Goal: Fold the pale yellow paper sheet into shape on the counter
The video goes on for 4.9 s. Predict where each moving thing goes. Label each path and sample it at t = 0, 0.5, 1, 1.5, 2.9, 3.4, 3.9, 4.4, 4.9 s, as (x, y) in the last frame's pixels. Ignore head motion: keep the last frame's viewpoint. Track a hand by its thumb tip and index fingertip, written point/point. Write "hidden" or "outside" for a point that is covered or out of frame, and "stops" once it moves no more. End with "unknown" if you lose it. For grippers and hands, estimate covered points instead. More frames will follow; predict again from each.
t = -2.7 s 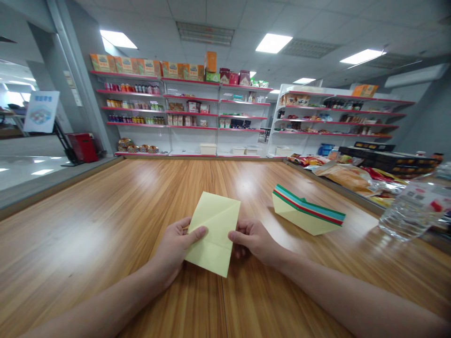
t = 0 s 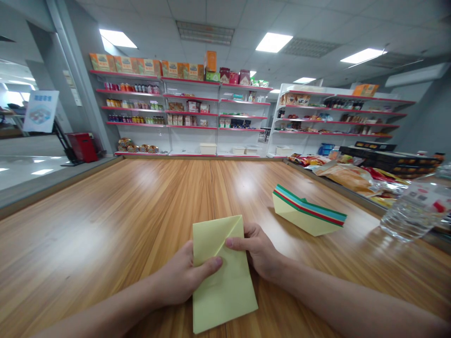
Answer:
pale yellow folded paper sheet: (223, 269) (222, 276) (223, 275) (225, 251) (220, 227) (220, 236) (216, 241) (219, 247) (219, 225)
left hand: (224, 261)/(231, 253) (225, 261)/(233, 260) (226, 265)/(232, 256) (218, 248)/(221, 259) (204, 225)/(205, 232) (212, 238)/(218, 245) (207, 230)/(217, 243) (208, 243)/(218, 228) (212, 245)/(223, 222)
right hand: (229, 244)/(223, 242) (220, 258)/(215, 247) (235, 220)/(230, 238) (244, 210)/(234, 218) (227, 231)/(222, 229) (225, 244)/(218, 239) (229, 232)/(222, 239) (232, 228)/(227, 245) (226, 252)/(220, 238)

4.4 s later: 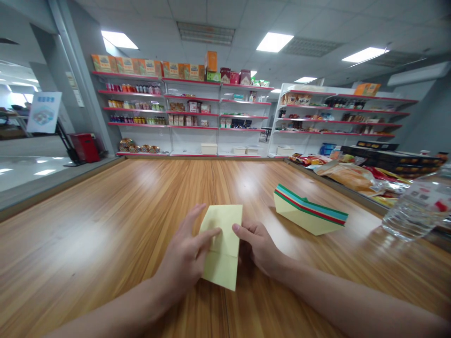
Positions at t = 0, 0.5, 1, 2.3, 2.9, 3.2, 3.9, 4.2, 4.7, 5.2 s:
pale yellow folded paper sheet: (222, 244) (222, 223) (218, 241) (219, 269) (219, 265) (170, 271) (215, 206) (210, 214) (211, 222) (224, 233)
left hand: (211, 241)/(221, 226) (215, 242)/(225, 220) (215, 235)/(221, 231) (213, 227)/(220, 229) (205, 218)/(217, 224) (203, 229)/(205, 246) (187, 209)/(208, 211) (205, 223)/(205, 215) (212, 239)/(206, 211) (220, 258)/(209, 217)
right hand: (234, 225)/(230, 243) (229, 249)/(223, 235) (228, 241)/(220, 236) (227, 262)/(215, 243) (225, 250)/(216, 242) (222, 251)/(220, 214) (240, 216)/(243, 226) (230, 226)/(228, 238) (226, 234)/(223, 244) (238, 255)/(220, 226)

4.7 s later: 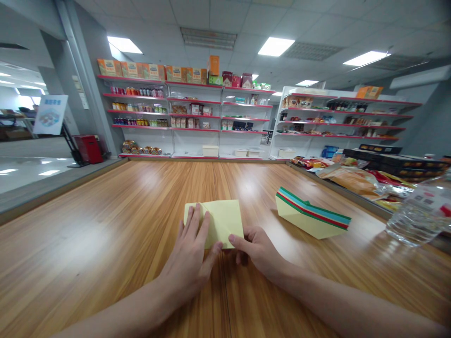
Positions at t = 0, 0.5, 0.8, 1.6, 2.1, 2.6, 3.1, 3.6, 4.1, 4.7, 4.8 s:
pale yellow folded paper sheet: (215, 224) (228, 235) (231, 244) (219, 229) (219, 231) (220, 233) (222, 252) (225, 264) (222, 256) (224, 245) (224, 245)
left hand: (215, 241)/(210, 213) (224, 259)/(213, 219) (219, 248)/(214, 217) (212, 227)/(219, 231) (214, 232)/(222, 236) (217, 235)/(223, 238) (223, 248)/(231, 243) (228, 261)/(233, 260) (223, 251)/(230, 252) (224, 244)/(227, 249) (223, 244)/(229, 250)
right hand: (230, 236)/(226, 246) (242, 257)/(224, 228) (248, 272)/(224, 239) (235, 228)/(225, 226) (233, 232)/(224, 229) (233, 234)/(224, 231) (235, 236)/(225, 239) (241, 219)/(229, 227) (239, 222)/(228, 233) (232, 234)/(230, 242) (235, 235)/(228, 240)

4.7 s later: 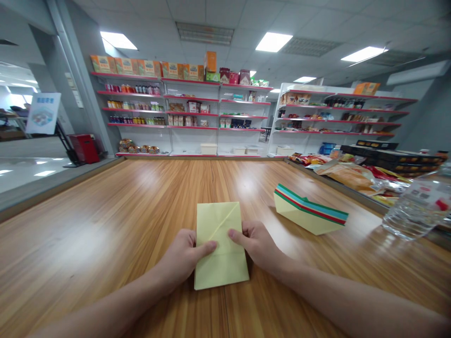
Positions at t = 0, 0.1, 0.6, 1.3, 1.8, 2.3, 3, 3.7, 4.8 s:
pale yellow folded paper sheet: (221, 244) (221, 243) (222, 233) (219, 232) (219, 229) (219, 228) (216, 243) (221, 260) (215, 230)
left hand: (220, 243)/(224, 248) (220, 243)/(226, 249) (215, 230)/(225, 245) (213, 232)/(215, 257) (212, 226)/(224, 242) (212, 229)/(222, 238) (214, 239)/(220, 232) (221, 250)/(225, 252) (219, 244)/(222, 226)
right hand: (229, 232)/(227, 240) (232, 233)/(225, 239) (232, 229)/(224, 225) (232, 239)/(219, 232) (234, 232)/(221, 229) (232, 233)/(221, 231) (230, 236)/(222, 233) (241, 214)/(229, 223) (233, 258)/(214, 235)

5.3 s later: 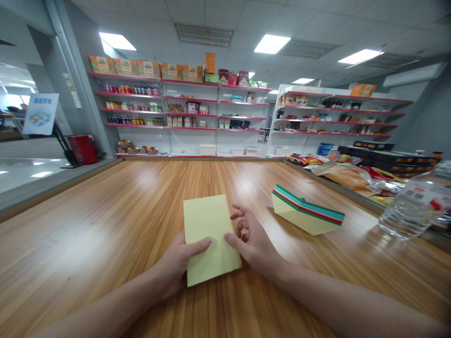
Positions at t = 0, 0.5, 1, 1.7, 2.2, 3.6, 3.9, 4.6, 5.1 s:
pale yellow folded paper sheet: (210, 238) (217, 249) (220, 264) (215, 273) (216, 262) (224, 234) (219, 226) (209, 233) (206, 238)
left hand: (215, 239)/(219, 229) (218, 239)/(221, 243) (210, 227)/(218, 244) (208, 226)/(215, 235) (208, 234)/(215, 253) (226, 238)/(227, 240) (220, 233)/(219, 241) (214, 230)/(206, 245) (213, 229)/(205, 249)
right hand: (228, 236)/(227, 211) (226, 243)/(214, 237) (223, 247)/(214, 244) (224, 264)/(209, 222) (237, 256)/(214, 219) (235, 231)/(236, 210) (229, 237)/(241, 206) (226, 240)/(236, 248) (232, 229)/(232, 238)

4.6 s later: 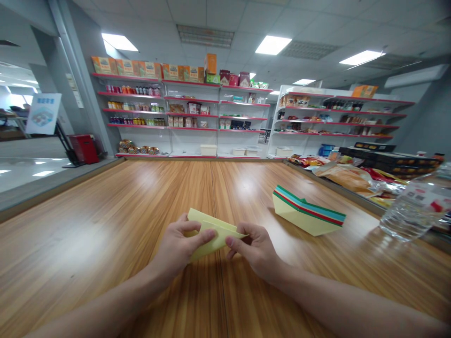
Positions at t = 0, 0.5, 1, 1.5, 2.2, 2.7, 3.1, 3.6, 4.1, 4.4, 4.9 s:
pale yellow folded paper sheet: (211, 232) (208, 237) (209, 240) (211, 238) (211, 241) (210, 244) stops
left hand: (216, 229)/(208, 244) (215, 229)/(207, 247) (215, 229)/(204, 250) (213, 231)/(210, 251) (214, 229)/(208, 252) (214, 230)/(203, 253) (213, 231)/(203, 255) (214, 232)/(207, 256) stops
right hand: (228, 239)/(238, 247) (234, 229)/(234, 237) (235, 225)/(234, 216) (236, 225)/(231, 228) (236, 223)/(225, 235) (245, 215)/(231, 238) (247, 215)/(238, 242) (235, 227)/(230, 249) (234, 228)/(231, 250) (234, 229)/(231, 252) (241, 223)/(235, 247)

